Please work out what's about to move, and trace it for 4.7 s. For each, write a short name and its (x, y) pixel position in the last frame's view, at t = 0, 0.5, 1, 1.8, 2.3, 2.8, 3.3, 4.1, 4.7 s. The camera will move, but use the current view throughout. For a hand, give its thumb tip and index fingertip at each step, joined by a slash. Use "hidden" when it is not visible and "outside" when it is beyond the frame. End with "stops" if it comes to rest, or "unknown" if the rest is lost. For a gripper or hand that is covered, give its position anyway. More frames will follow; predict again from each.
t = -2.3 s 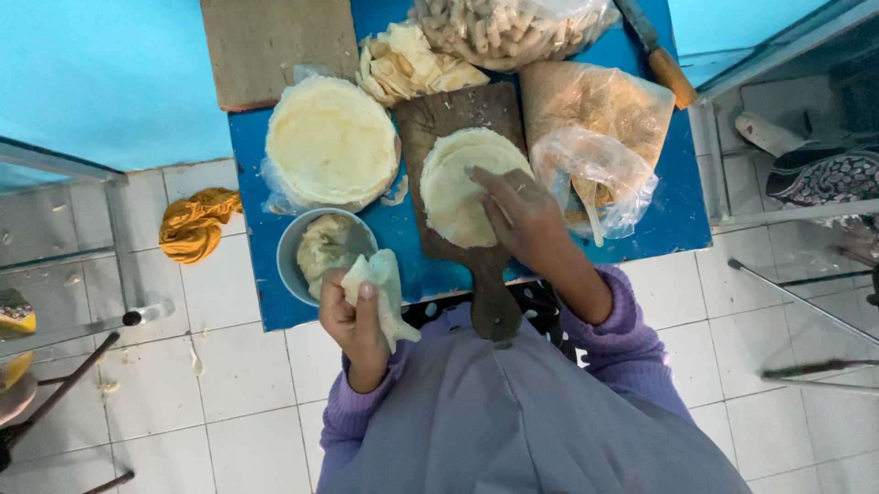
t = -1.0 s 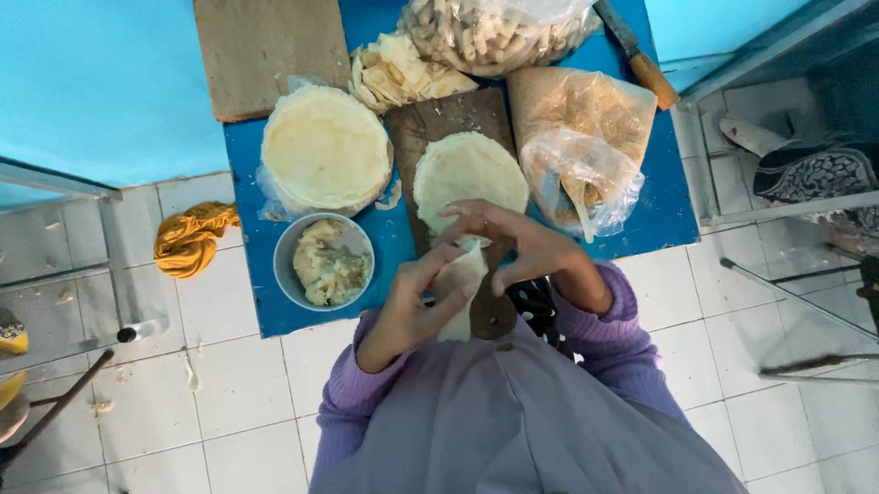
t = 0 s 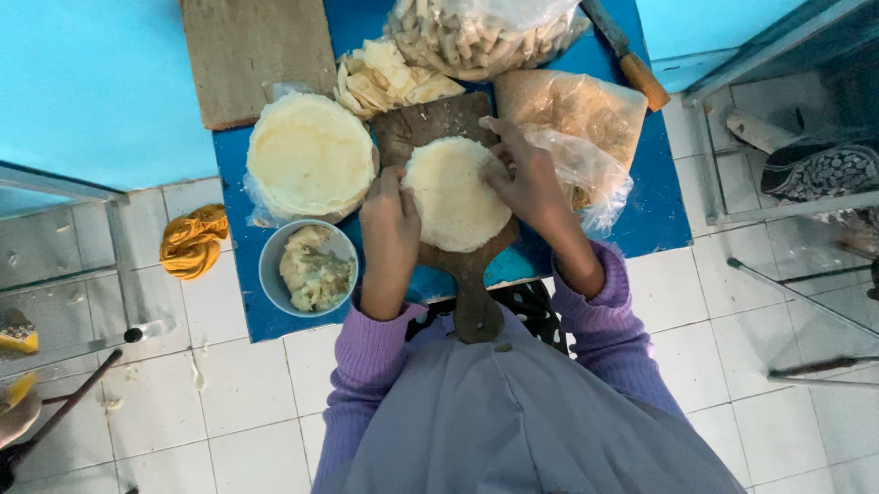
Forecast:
small stack of round pastry wrappers: (310, 155) (310, 155) (305, 122) (448, 257) (400, 277) (346, 301) (351, 295) stops
thin round pastry wrapper: hidden hidden hidden hidden (469, 249) (509, 166) (467, 189) stops
left hand: (408, 189)/(403, 171) (469, 252)/(447, 219) (424, 255)/(424, 241) (443, 275)/(445, 256) (351, 282)/(362, 245) (275, 306)/(296, 253) (283, 303)/(299, 258) (288, 302)/(306, 253) (286, 302)/(308, 253)
right hand: (486, 173)/(485, 118) (371, 207)/(331, 150) (352, 128)/(319, 72) (461, 278)/(484, 222) (495, 223)/(498, 195) (531, 166)/(526, 142) (486, 221)/(473, 208) (495, 177)/(497, 133) (509, 178)/(509, 139)

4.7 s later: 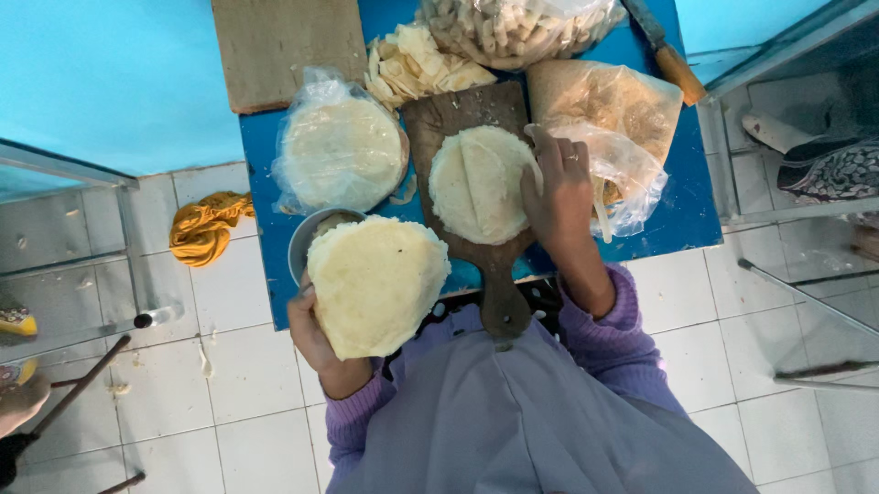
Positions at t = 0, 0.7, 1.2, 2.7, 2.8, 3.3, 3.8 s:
small stack of round pastry wrappers: (376, 284) (377, 286) (388, 274) (483, 236) (483, 245) (485, 247) (473, 251)
left hand: (306, 291)/(327, 241) (305, 291)/(328, 243) (321, 284)/(337, 243) (475, 269)/(474, 264) (464, 266)/(470, 258) (470, 272)/(476, 259) (453, 281)/(459, 270)
right hand: (532, 171)/(535, 131) (497, 221)/(493, 181) (501, 232)/(491, 212) (494, 268)/(516, 241) (504, 258)/(526, 222) (482, 274)/(509, 221) (481, 280)/(503, 219)

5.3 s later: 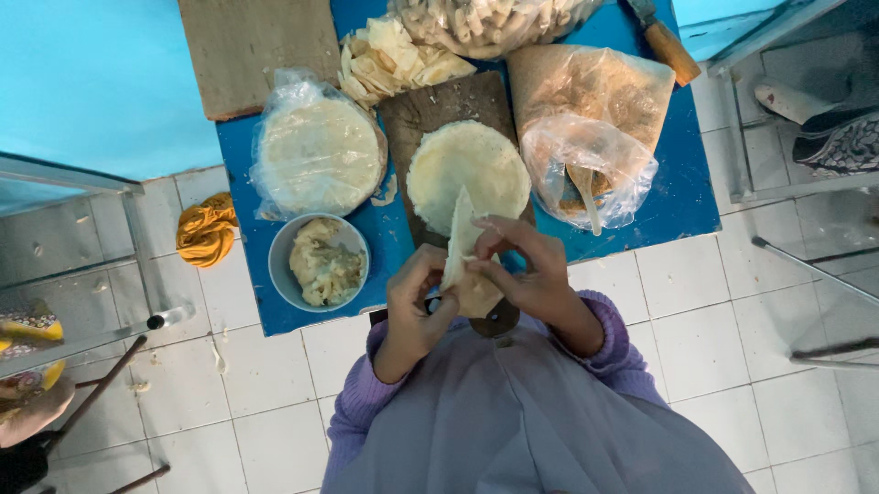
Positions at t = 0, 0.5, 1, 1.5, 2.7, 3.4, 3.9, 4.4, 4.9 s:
small stack of round pastry wrappers: (464, 254) (457, 266) (458, 273) (428, 273) (318, 296) (339, 289) (381, 281) (467, 230) (457, 251)
thin round pastry wrapper: hidden hidden (478, 260) (476, 234) (550, 134) (471, 181) stops
left hand: (451, 291)/(457, 271) (442, 263)/(440, 252) (438, 273)/(435, 268) (419, 251)/(410, 258) (270, 339)/(250, 292) (294, 324)/(285, 282) (343, 300)/(343, 279) (449, 273)/(445, 253) (430, 263)/(430, 255)
right hand: (469, 264)/(475, 216) (476, 247)/(490, 203) (483, 236)/(499, 187) (490, 238)/(504, 184) (570, 121)/(613, 73) (503, 229)/(478, 203) (509, 238)/(487, 214) (458, 291)/(479, 247) (485, 247)/(495, 218)

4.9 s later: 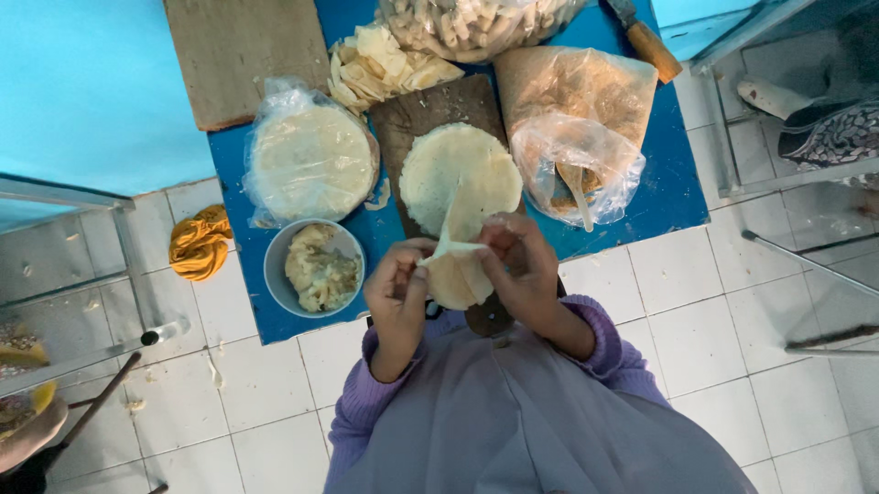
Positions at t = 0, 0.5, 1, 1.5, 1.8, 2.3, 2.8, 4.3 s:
small stack of round pastry wrappers: (452, 254) (421, 264) (349, 300) (320, 321) (321, 319) (443, 250) (466, 246) (471, 256)
thin round pastry wrapper: (470, 261) (469, 256) (495, 242) (470, 158) (466, 182) stops
left hand: (425, 267)/(426, 259) (413, 275)/(404, 271) (300, 324)/(291, 281) (282, 347)/(265, 306) (281, 343)/(261, 304) (434, 269)/(425, 242) (451, 274)/(452, 266) (468, 282)/(460, 273)
right hand: (480, 249)/(488, 219) (495, 223)/(508, 194) (561, 198)/(576, 167) (493, 214)/(462, 194) (489, 246)/(461, 218) (460, 307)/(466, 258) (457, 299)/(477, 249) (479, 266)/(490, 218)

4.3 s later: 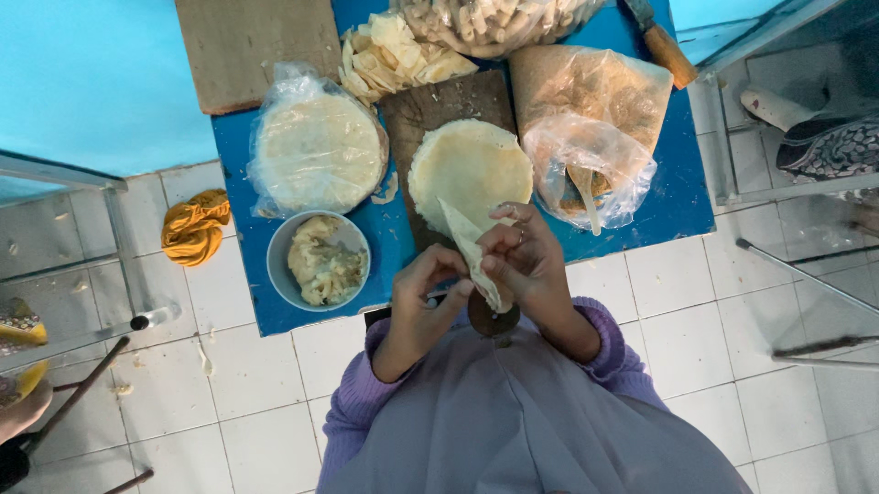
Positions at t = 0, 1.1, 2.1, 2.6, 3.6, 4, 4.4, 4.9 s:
small stack of round pastry wrappers: (474, 254) (470, 255) (467, 262) (446, 268) (418, 274) (310, 275) (333, 275) (345, 273)
thin round pastry wrapper: hidden hidden hidden (477, 259) (479, 259) (527, 247) (501, 126) (479, 177)
left hand: (470, 279)/(462, 270) (452, 273)/(448, 271) (459, 282)/(451, 265) (450, 266)/(432, 248) (395, 279)/(389, 263) (280, 311)/(249, 285) (292, 308)/(273, 272) (308, 300)/(292, 270)
right hand: (482, 264)/(495, 216) (482, 261)/(501, 209) (465, 282)/(473, 207) (485, 259)/(495, 194) (472, 267)/(499, 171) (514, 239)/(548, 158) (507, 166)/(532, 117) (504, 209)/(513, 176)

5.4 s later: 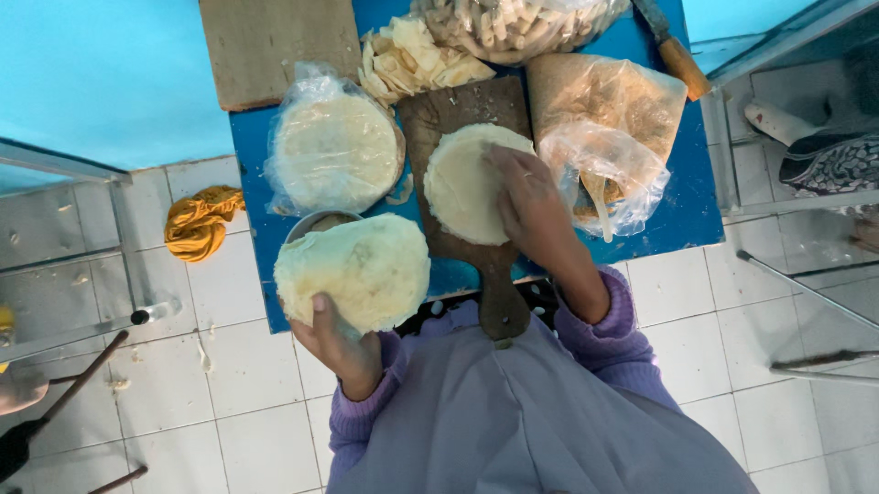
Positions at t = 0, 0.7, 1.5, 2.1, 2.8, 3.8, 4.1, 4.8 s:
small stack of round pastry wrappers: (353, 273) (369, 270) (366, 270) (374, 269) (383, 268) (464, 237) (462, 240) (456, 226)
left hand: (319, 298)/(296, 264) (336, 294)/(302, 260) (334, 293)/(303, 257) (340, 291)/(314, 256) (351, 288)/(326, 249) (446, 270)/(446, 258) (449, 271)/(446, 260) (457, 270)/(446, 260)
right hand: (503, 195)/(489, 148) (522, 180)/(530, 130) (525, 209)/(541, 142) (500, 149)/(488, 115) (501, 129)/(488, 82) (470, 276)/(492, 235) (467, 286)/(488, 233) (464, 274)/(478, 221)

